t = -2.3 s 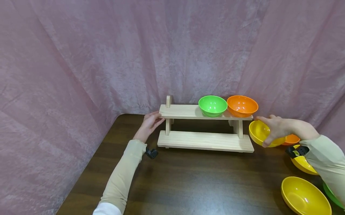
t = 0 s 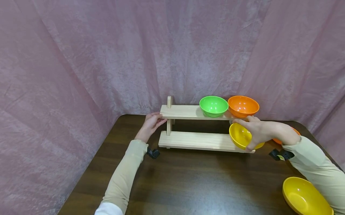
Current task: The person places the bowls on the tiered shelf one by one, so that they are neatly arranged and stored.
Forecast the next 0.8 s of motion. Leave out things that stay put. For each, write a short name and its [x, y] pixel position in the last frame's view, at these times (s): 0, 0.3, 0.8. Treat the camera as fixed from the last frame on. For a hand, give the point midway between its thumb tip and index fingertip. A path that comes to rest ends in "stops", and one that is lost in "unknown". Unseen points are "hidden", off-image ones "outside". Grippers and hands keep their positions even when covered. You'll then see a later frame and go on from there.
yellow plastic bowl: [246, 137] [243, 136] [237, 136]
right hand: [237, 136] [234, 136] [227, 137]

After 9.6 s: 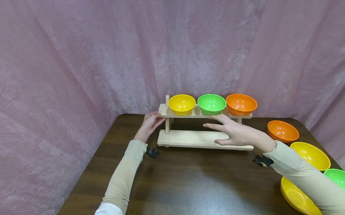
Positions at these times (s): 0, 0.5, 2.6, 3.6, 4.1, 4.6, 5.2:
yellow plastic bowl: [301, 196] [301, 196] hidden [294, 182] [289, 176] [282, 171] [278, 166]
right hand: [208, 134] [222, 146] unknown

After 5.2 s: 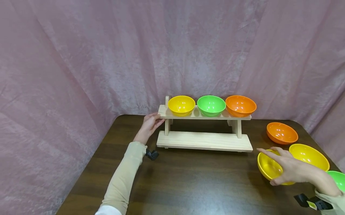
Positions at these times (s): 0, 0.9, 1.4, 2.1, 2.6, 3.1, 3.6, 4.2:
yellow plastic bowl: [277, 167] [267, 156] [262, 152] [253, 144] [247, 139] [245, 138] stops
right hand: [260, 165] [252, 155] [247, 151] [239, 144] [235, 139] [233, 138] [233, 136] [236, 135]

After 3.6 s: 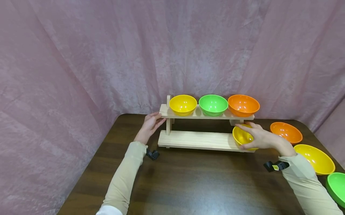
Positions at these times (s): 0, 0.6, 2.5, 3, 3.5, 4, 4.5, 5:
yellow plastic bowl: [314, 159] [314, 159] hidden hidden hidden [301, 156] [296, 156] [289, 154]

